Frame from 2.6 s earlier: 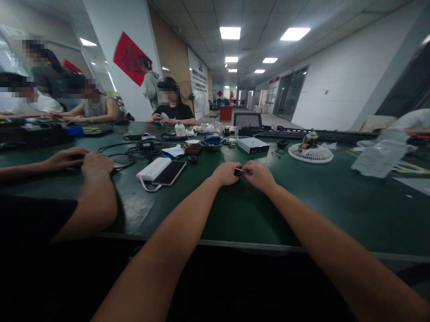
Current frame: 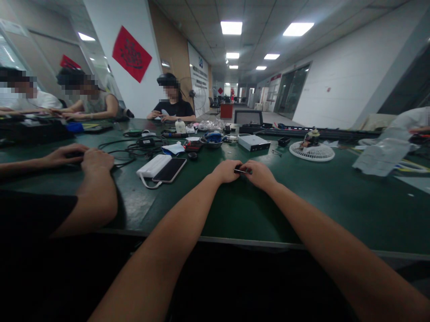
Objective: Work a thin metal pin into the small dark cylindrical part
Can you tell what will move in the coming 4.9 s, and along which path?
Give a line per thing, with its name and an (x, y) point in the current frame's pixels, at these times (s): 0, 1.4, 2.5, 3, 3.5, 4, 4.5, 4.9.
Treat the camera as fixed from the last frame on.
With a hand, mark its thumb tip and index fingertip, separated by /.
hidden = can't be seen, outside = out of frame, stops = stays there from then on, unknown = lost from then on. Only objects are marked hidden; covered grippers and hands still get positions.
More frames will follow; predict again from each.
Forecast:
right hand: (246, 173)/(239, 171) (247, 171)/(241, 166) (248, 172)/(241, 167) (247, 174)/(240, 168) (247, 174)/(240, 170) (246, 174)/(240, 170) (246, 173)/(240, 166) (247, 170)/(241, 162)

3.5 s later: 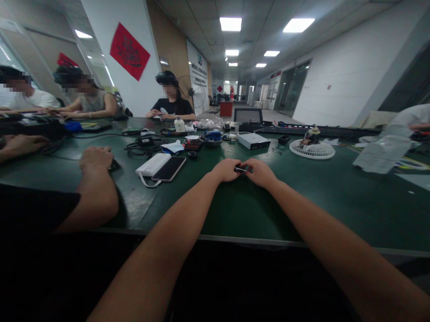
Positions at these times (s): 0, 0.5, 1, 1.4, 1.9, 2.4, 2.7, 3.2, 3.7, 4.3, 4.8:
small dark cylindrical part: (239, 168) (238, 168) (237, 167) (238, 164) (239, 163) (240, 166) (240, 167) (241, 165) (240, 164) (231, 158) (230, 159)
thin metal pin tool with red handle: (245, 169) (245, 169) (245, 167) (246, 165) (251, 162) (252, 162) (251, 162) (251, 162) (251, 162) (249, 161) (247, 163)
left hand: (241, 173)/(241, 171) (241, 173)/(241, 170) (241, 172)/(242, 168) (242, 169)/(243, 163) (242, 168)/(243, 162) (244, 172)/(245, 165) (242, 173)/(245, 166) (242, 170)/(246, 164) (240, 169)/(244, 161) (231, 161)/(232, 154) (229, 163)/(231, 157)
right hand: (246, 172)/(239, 168) (246, 172)/(239, 168) (246, 171)/(240, 164) (246, 168)/(240, 160) (247, 164)/(243, 161) (247, 165)/(245, 162) (245, 165)/(247, 164) (245, 165)/(247, 166) (245, 166)/(245, 164) (250, 165)/(246, 160) (246, 166)/(242, 160)

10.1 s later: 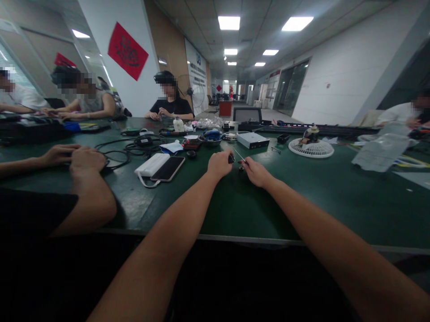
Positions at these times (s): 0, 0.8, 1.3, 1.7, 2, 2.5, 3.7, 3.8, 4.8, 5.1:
small dark cylindrical part: (231, 158) (232, 159) (234, 161) (234, 162) (235, 163) (238, 165) stops
thin metal pin tool with red handle: (243, 159) (245, 160) (247, 159) (253, 155) (254, 153) (252, 159) stops
left hand: (231, 162)/(233, 156) (231, 164)/(234, 157) (233, 166)/(237, 159) (233, 166)/(237, 160) (234, 167)/(239, 161) (239, 169)/(243, 163) stops
right hand: (243, 164)/(241, 165) (239, 171)/(239, 166) (240, 167)/(241, 163) (244, 163)/(247, 163) (244, 166)/(253, 163) (244, 167)/(253, 165) (242, 166)/(246, 167) (242, 166)/(247, 167) (245, 168)/(251, 167) (244, 165)/(248, 165)

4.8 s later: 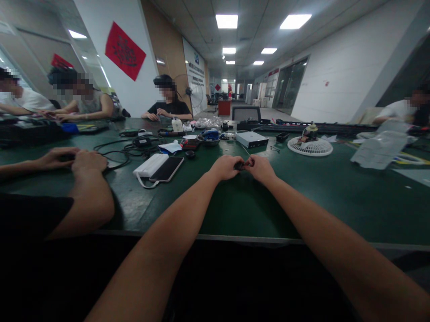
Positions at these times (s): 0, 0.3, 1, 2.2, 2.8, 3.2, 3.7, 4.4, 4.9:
small dark cylindrical part: (239, 165) (239, 166) (238, 166) (233, 159) stops
left hand: (239, 171)/(243, 165) (239, 171)/(244, 164) (238, 170)/(243, 164) (233, 164)/(235, 156) stops

